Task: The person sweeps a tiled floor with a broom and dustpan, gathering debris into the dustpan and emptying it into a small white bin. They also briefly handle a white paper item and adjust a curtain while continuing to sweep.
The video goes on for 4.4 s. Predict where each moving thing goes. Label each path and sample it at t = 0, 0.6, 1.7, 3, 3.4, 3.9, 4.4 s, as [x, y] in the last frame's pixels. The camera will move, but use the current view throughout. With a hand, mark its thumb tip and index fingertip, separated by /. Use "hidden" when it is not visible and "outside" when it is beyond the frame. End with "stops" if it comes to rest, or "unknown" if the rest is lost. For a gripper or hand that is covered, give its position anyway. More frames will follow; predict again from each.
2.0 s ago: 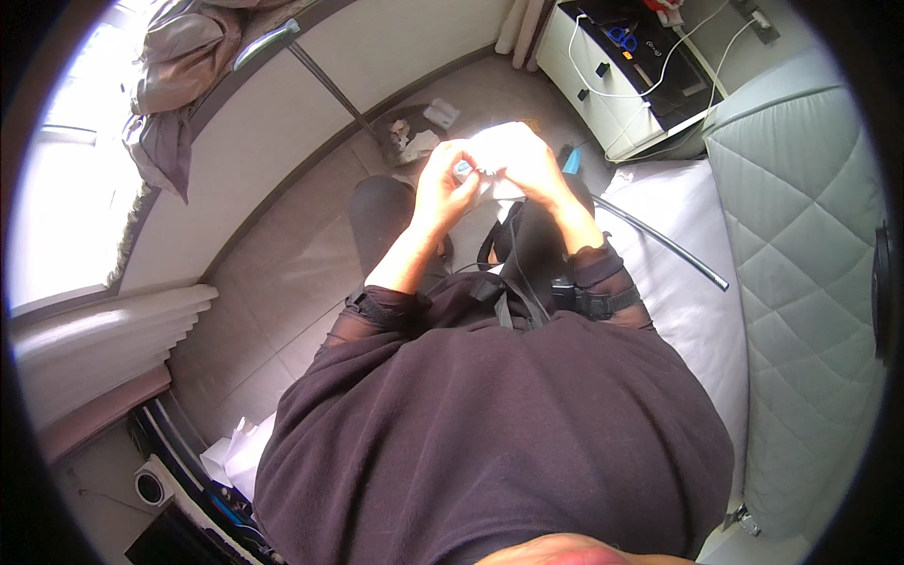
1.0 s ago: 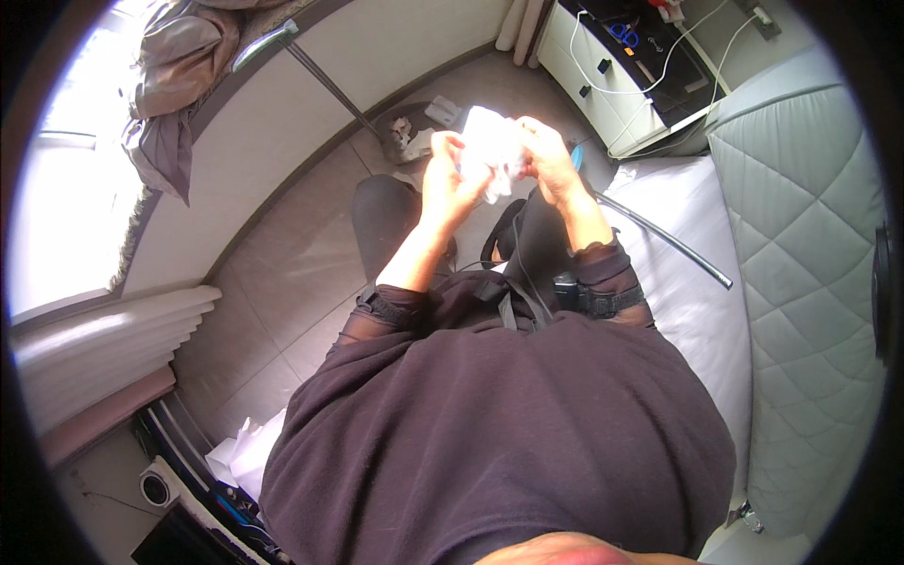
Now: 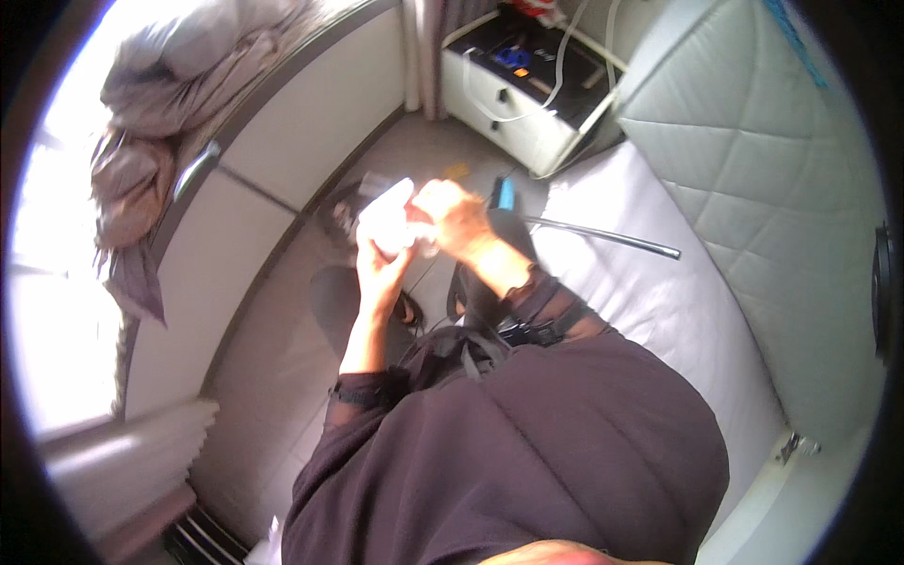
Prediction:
white tissue pack: [387, 216] [377, 212] [390, 218] [573, 59] stops
left hand: [414, 243]/[388, 218] [391, 226]/[373, 219] [403, 237]/[387, 216] [366, 240]/[351, 218] [367, 232]/[357, 217] [368, 241]/[363, 234] [374, 236]/[369, 228]
right hand: [409, 223]/[421, 204] [404, 229]/[406, 222] [414, 234]/[414, 222] [562, 85]/[581, 74] [574, 167]/[583, 164] outside [627, 268]/[633, 241]

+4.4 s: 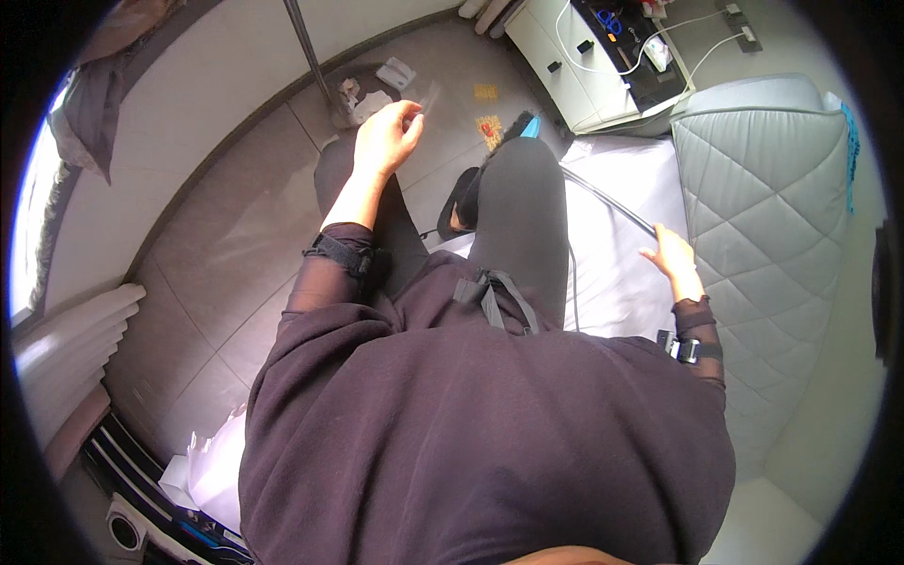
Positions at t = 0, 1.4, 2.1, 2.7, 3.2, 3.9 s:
broom with blue head: [582, 182] [577, 156] [542, 125] [549, 117] [519, 98] [540, 114]
left hand: [420, 119]/[416, 108] [419, 114]/[415, 105] [421, 112]/[416, 105] [468, 100]/[466, 93] [465, 106]/[462, 103] [463, 106]/[458, 104]
right hand: [644, 249]/[656, 229] [621, 231]/[619, 220] [606, 231]/[606, 230] [540, 175]/[544, 183] [503, 110]/[509, 114] [526, 153]/[533, 160]

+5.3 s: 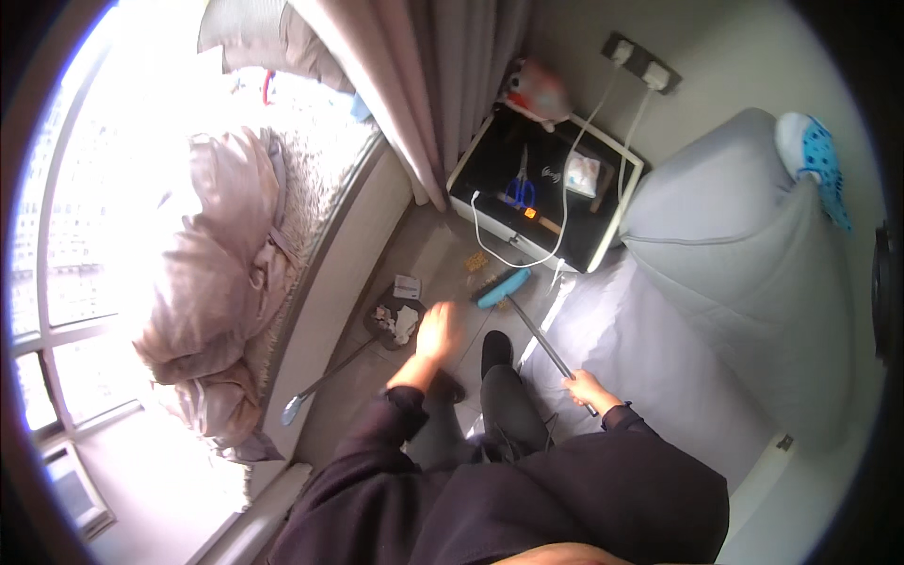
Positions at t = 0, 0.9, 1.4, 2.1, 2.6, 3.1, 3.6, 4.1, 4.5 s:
broom with blue head: [524, 316] [511, 323] [492, 311] [491, 305] [446, 200] [467, 124] [428, 184] [438, 170] [431, 200]
gray pleated curtain: [424, 78] [297, 8] [260, 76] [175, 212] [133, 276] [145, 291] [150, 286] [139, 276] [139, 270]
left hand: [459, 327]/[452, 304] [521, 26]/[524, 14] [407, 135]/[424, 117] [322, 250]/[322, 243] [256, 263]/[255, 259] [252, 259]/[252, 256] [259, 257]/[259, 252] stops
right hand: [561, 379]/[566, 387] [513, 413]/[517, 416] [514, 400]/[519, 400] [538, 380]/[540, 378] [458, 276]/[469, 267] [444, 166]/[445, 173] [445, 224]/[448, 230] [422, 214]/[425, 218] [448, 258]/[453, 259]

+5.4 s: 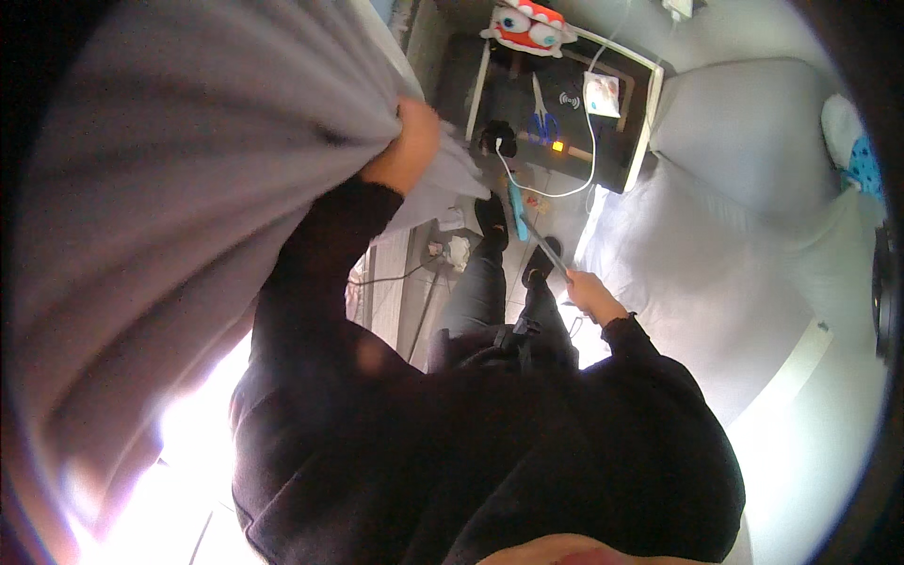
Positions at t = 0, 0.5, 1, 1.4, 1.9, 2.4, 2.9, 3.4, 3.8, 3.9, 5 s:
broom with blue head: [531, 230] [531, 238] [570, 276] [583, 263] [511, 263] [523, 220] [505, 241] [481, 266] [531, 263] [536, 264] [480, 291]
long-handled dustpan: [449, 251] [449, 251] [449, 251] [449, 251] [449, 251] [449, 251] [449, 251] [449, 251] [455, 252] [454, 255] [433, 306]
gray pleated curtain: [212, 162] [293, 21] [445, 173] stops
yellow and red wrapper: [537, 203] [537, 203] [537, 203] [537, 203] [498, 221] [493, 227] stops
crumpled white tissues: [458, 251] [458, 251] [458, 251] [458, 251] [458, 251] [458, 251] [458, 251] [458, 251] [467, 253] [466, 255] [441, 304]
left hand: [418, 128]/[415, 124] [481, 131]/[481, 127] [433, 276]/[430, 256] [378, 409]/[357, 387] [409, 400]/[374, 375] [417, 402]/[413, 397] [399, 406]/[378, 417] [396, 397]/[378, 397] [378, 382]/[375, 375] [381, 384]/[376, 376] [386, 416]/[387, 406]
right hand: [570, 284]/[569, 280] [562, 317]/[563, 302] [579, 348]/[584, 336] [575, 326]/[581, 317] [515, 330]/[522, 319] [532, 278]/[539, 262] [540, 298]/[543, 281] [533, 315]/[533, 299] [549, 315]/[559, 302] [552, 314]/[561, 302] [515, 349]/[523, 332]

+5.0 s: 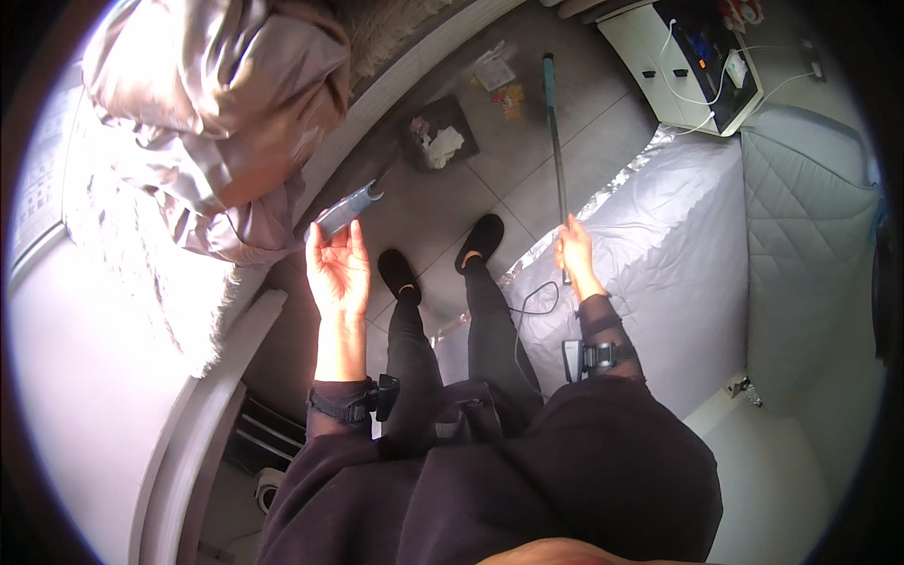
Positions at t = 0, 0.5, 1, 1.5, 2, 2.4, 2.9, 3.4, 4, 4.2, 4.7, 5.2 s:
broom with blue head: [554, 127] [546, 104] [539, 130] [566, 124] [496, 163] [578, 79] [456, 188] [468, 180] [466, 199] [412, 245] [458, 223] [368, 273]
long-handled dustpan: [438, 137] [451, 133] [462, 132] [455, 136] [438, 150] [407, 163] [396, 176] [373, 211] [366, 216] [362, 220] [362, 242] [338, 331]
small white packet: [493, 73] [484, 99] [476, 119] [450, 123] [423, 144] [392, 150] [382, 166] [365, 192] [359, 201] [355, 215] [345, 246] [329, 366]
yellow wrapper: [497, 96] [479, 78] [484, 93] [463, 149] [443, 166] [411, 175] hidden hidden hidden hidden hidden hidden
yellow and red wrapper: [514, 100] [510, 105] [506, 111] [484, 142] [464, 151] [430, 160] [428, 168] [427, 175] [383, 201] [369, 214] [341, 239] [308, 363]
crumpled white tissues: [444, 145] [456, 143] [467, 143] [458, 157] [439, 170] [407, 183] [405, 182] [380, 217] [377, 217] [375, 221] [378, 237] [342, 329]
left hand: [313, 231]/[324, 214] [381, 241]/[364, 230] [423, 199]/[399, 207] [404, 230]/[381, 223] [372, 273]/[354, 267] [326, 303]/[312, 301] [320, 288]/[305, 276] [308, 343]/[296, 334] [304, 345]/[291, 334] [306, 344]/[294, 329] [326, 412]/[318, 401] [386, 490]/[388, 488]
right hand: [561, 227]/[570, 214] [592, 199]/[590, 177] [555, 229]/[560, 212] [595, 224]/[598, 206] [553, 261]/[553, 242] [573, 137]/[577, 134] [516, 266]/[515, 242] [488, 261]/[491, 251] [488, 288]/[494, 269] [462, 307]/[463, 292] [543, 290]/[546, 266] [444, 248]/[437, 226]

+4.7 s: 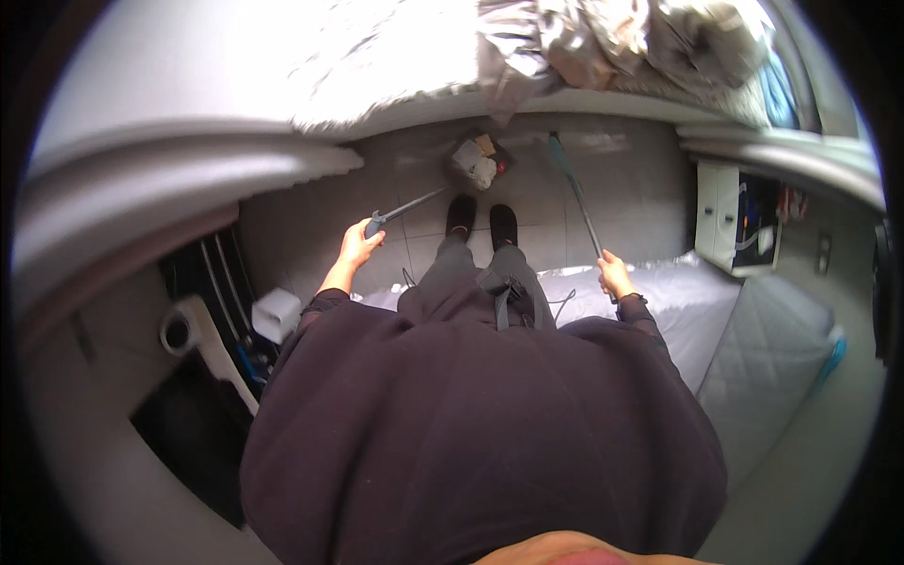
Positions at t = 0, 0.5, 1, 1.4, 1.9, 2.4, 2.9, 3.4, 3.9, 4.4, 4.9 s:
broom with blue head: [575, 188] [485, 177] [342, 215] [294, 224] [273, 236] [275, 249] [272, 248] [269, 261] [264, 312] [258, 367] [275, 355]
long-handled dustpan: [479, 162] [360, 250] [226, 347] [210, 352] [227, 352] [226, 359] [230, 356] [207, 361] [253, 407] [270, 386] [268, 386]
small white packet: [466, 155] [350, 256] [226, 353] [215, 355] hidden hidden hidden hidden hidden hidden hidden
yellow and red wrapper: [484, 144] [372, 204] [242, 307] [230, 335] hidden hidden hidden hidden hidden hidden hidden
crumpled white tissues: [483, 172] [414, 202] [263, 271] [232, 296] [260, 313] [272, 317] stops
left hand: [383, 235]/[380, 224] [362, 350]/[364, 349] [282, 394]/[288, 395] [262, 382]/[264, 381] [281, 369]/[280, 368] [289, 371]/[291, 372] [296, 361]/[296, 364] [267, 399]/[272, 399] [286, 415]/[291, 414] [292, 393]/[296, 395] [282, 388]/[285, 392]
right hand: [599, 260]/[603, 251] [561, 193]/[560, 182] [402, 181]/[397, 174] [330, 179]/[327, 175] [288, 191]/[291, 183] [282, 201]/[283, 196] [281, 197]/[282, 194] [273, 211]/[277, 208] [253, 271]/[260, 267] [254, 334]/[256, 334] [265, 332]/[268, 327]

